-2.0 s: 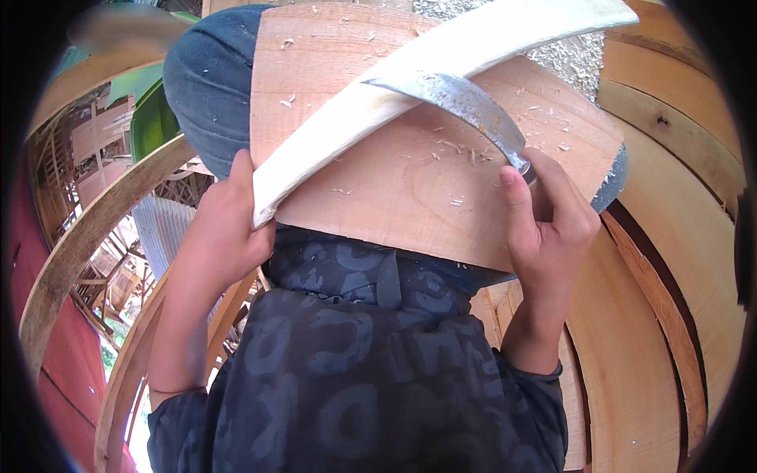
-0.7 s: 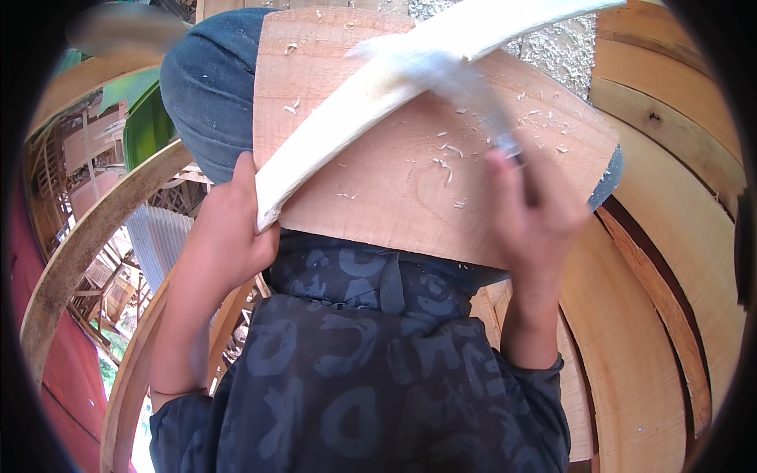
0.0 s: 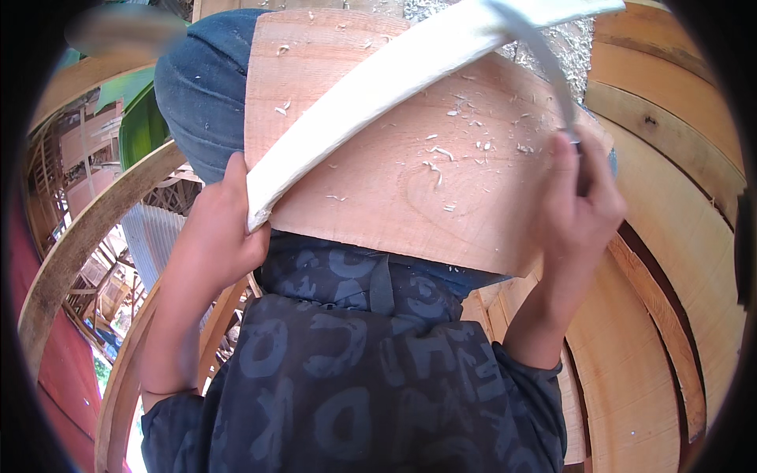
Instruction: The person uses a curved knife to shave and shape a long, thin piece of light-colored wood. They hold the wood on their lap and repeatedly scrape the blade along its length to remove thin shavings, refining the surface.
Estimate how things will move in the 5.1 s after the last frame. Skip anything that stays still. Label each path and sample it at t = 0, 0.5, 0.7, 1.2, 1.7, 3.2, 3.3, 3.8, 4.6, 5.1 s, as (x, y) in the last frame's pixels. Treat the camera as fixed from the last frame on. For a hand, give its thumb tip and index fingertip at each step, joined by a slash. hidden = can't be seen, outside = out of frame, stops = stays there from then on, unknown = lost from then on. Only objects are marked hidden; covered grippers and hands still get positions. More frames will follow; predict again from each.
long pale wooden slat: (396, 71) (388, 92) (366, 97) (383, 109) (414, 121) (438, 137) (433, 142) (435, 140) (427, 145) (413, 153)
curved steel knife: (549, 65) (479, 108) (520, 107) (452, 174) (425, 207) (454, 212) (436, 216) (482, 199) (611, 152) (497, 159)
left hand: (253, 213)/(247, 178) (247, 246)/(238, 179) (248, 256)/(222, 195) (304, 279)/(285, 230) (350, 287)/(324, 236) (347, 290)/(313, 245) (347, 291)/(314, 244) (354, 291)/(330, 245) (352, 298)/(338, 244) (343, 293)/(347, 240)
right hand: (548, 134)/(558, 127) (497, 172)/(511, 162) (520, 175)/(517, 171) (467, 220)/(479, 221) (439, 230)/(481, 234) (478, 229)/(510, 241) (444, 239)/(489, 247) (488, 224)/(525, 239) (595, 192)/(598, 210) (501, 205)/(522, 217)

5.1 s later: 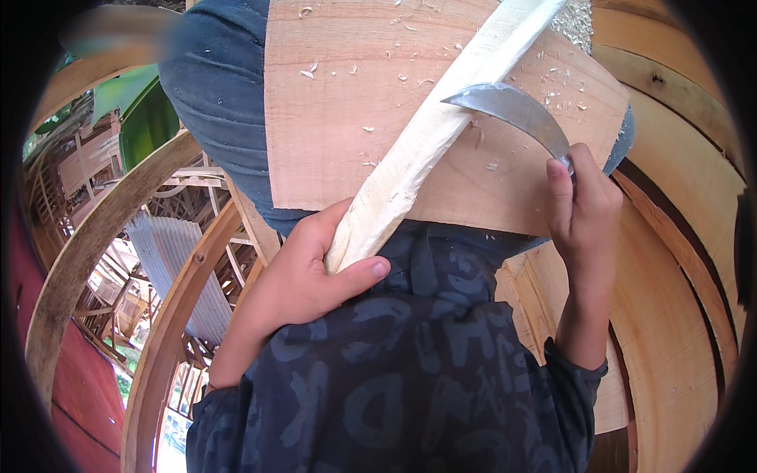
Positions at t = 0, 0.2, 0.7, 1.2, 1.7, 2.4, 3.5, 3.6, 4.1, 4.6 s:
long pale wooden slat: (447, 112) (454, 112) (468, 106) (473, 107) (477, 108) (478, 108) (488, 102) (487, 101) (494, 101) (494, 89)
curved steel knife: (530, 116) (478, 153) (609, 85) (586, 105) (557, 69) (611, 76) (493, 130) (497, 132) (558, 110) (535, 112)
left hand: (388, 263)/(383, 210) (396, 265)/(388, 228) (396, 267)/(378, 214) (384, 276)/(377, 202) (374, 277)/(374, 216) (361, 266)/(355, 221) (377, 257)/(366, 213) (380, 256)/(366, 213) (366, 256)/(360, 213) (374, 234)/(372, 195)
right hand: (539, 160)/(559, 172) (501, 189)/(526, 197) (596, 138)/(596, 163) (586, 150)/(595, 175) (566, 121)/(586, 155) (615, 117)/(613, 147) (498, 156)/(557, 169) (503, 154)/(563, 163) (563, 140)/(590, 167) (534, 133)/(589, 156)

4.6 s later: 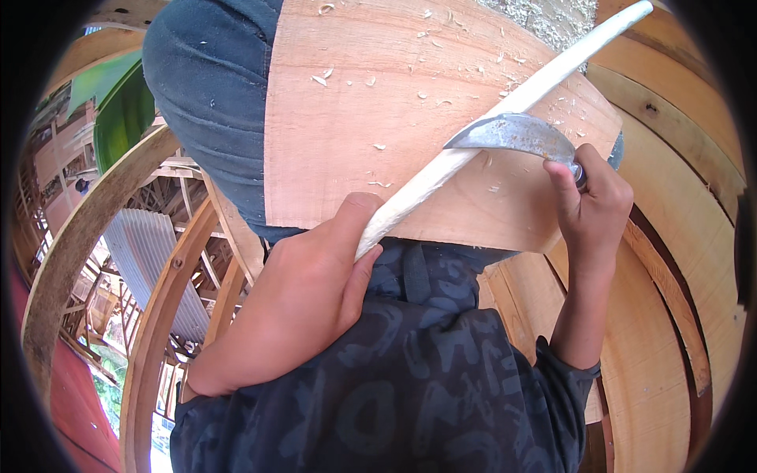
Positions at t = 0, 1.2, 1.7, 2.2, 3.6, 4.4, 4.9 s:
long pale wooden slat: (503, 116) (507, 117) (505, 112) (499, 113) (484, 76) (500, 88) (474, 90)
curved steel knife: (532, 135) (657, 89) (560, 92) (569, 86) (651, 66) (671, 87) (535, 107)
left hand: (372, 253)/(372, 215) (365, 263)/(367, 218) (370, 256)/(375, 201) (361, 257)/(364, 219) (330, 256)/(325, 215) (324, 258)/(313, 216) (317, 256)/(298, 220)
right hand: (530, 157)/(579, 180) (657, 122)/(646, 160) (564, 119)/(594, 152) (570, 118)/(591, 147) (651, 80)/(642, 121) (671, 115)/(655, 150) (564, 132)/(573, 162)

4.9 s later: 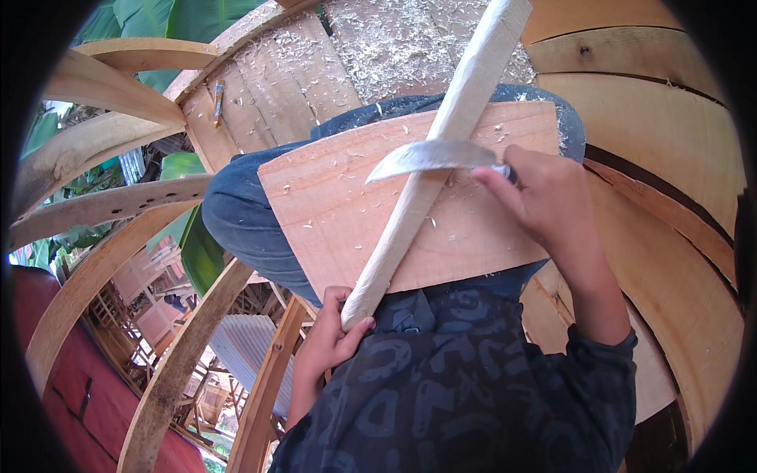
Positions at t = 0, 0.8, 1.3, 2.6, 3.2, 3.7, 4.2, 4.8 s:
long pale wooden slat: (441, 148) (444, 153) (449, 152) (459, 151) (448, 148) (446, 159) (437, 167) (421, 157)
curved steel knife: (455, 155) (458, 125) (466, 143) (551, 30) (491, 102) (501, 90) (491, 79) (454, 89)
left hand: (371, 321)/(353, 299) (377, 315)/(362, 290) (382, 319)/(366, 291) (385, 316)/(374, 293) (382, 320)/(376, 291) (377, 324)/(372, 298) (370, 328)/(362, 302) (367, 330)/(357, 305)
right hand: (478, 163)/(522, 171) (473, 143)/(522, 144) (479, 159)/(525, 158) (572, 60)/(593, 90) (504, 122)/(553, 133) (509, 113)/(556, 123) (508, 105)/(548, 116) (476, 111)/(519, 116)

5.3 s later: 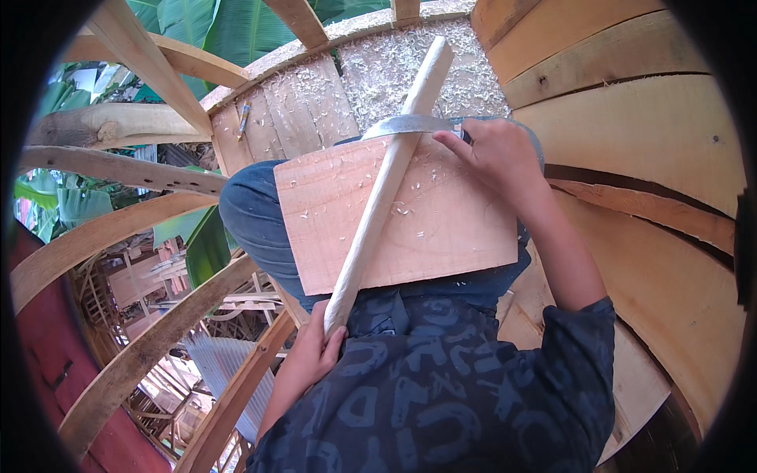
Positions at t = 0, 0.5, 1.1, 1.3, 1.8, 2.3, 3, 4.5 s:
long pale wooden slat: (390, 175) (391, 181) (367, 136) (346, 108) (414, 78) (419, 119) (422, 147) (416, 146)
curved steel knife: (423, 123) (420, 125) (492, 85) (504, 113) (501, 105) (430, 162) (437, 166) (445, 139)
left hand: (341, 330)/(334, 305) (341, 331)/(332, 305) (308, 299)/(301, 267) (306, 272)/(287, 235) (361, 251)/(348, 218) (346, 263)/(328, 240) (336, 286)/(338, 257) (344, 291)/(355, 251)
right hand: (434, 136)/(475, 144) (430, 138)/(470, 143) (491, 109)/(502, 140) (510, 135)/(521, 162) (503, 134)/(514, 162) (442, 181)/(476, 192) (447, 179)/(485, 196) (453, 156)/(485, 175)

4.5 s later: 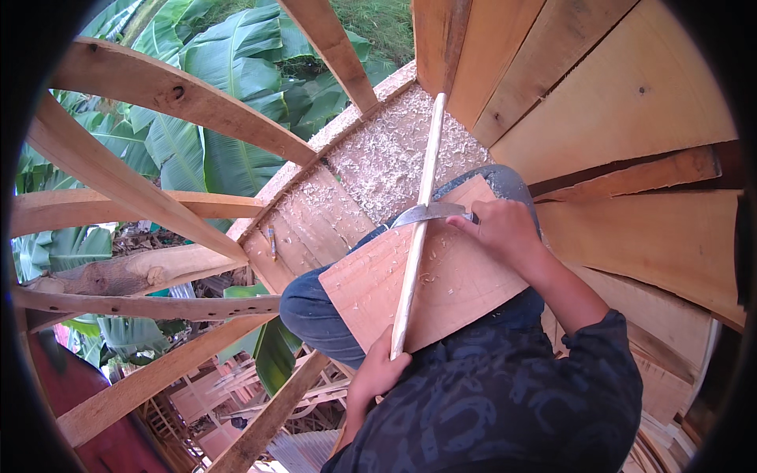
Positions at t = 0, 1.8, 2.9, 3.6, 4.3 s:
long pale wooden slat: (421, 222) (424, 220) (437, 226) (437, 248) (432, 257)
curved steel knife: (440, 210) (464, 157) (472, 178) (460, 235) (459, 244)
left hand: (407, 359)/(405, 325) (411, 357)/(404, 327) (412, 361)/(393, 342) (417, 370)/(392, 354) (415, 369)/(394, 351)
right hand: (451, 223)/(483, 224) (467, 177)/(498, 189) (482, 185)/(516, 196) (468, 243)/(505, 234) (470, 244)/(504, 235)

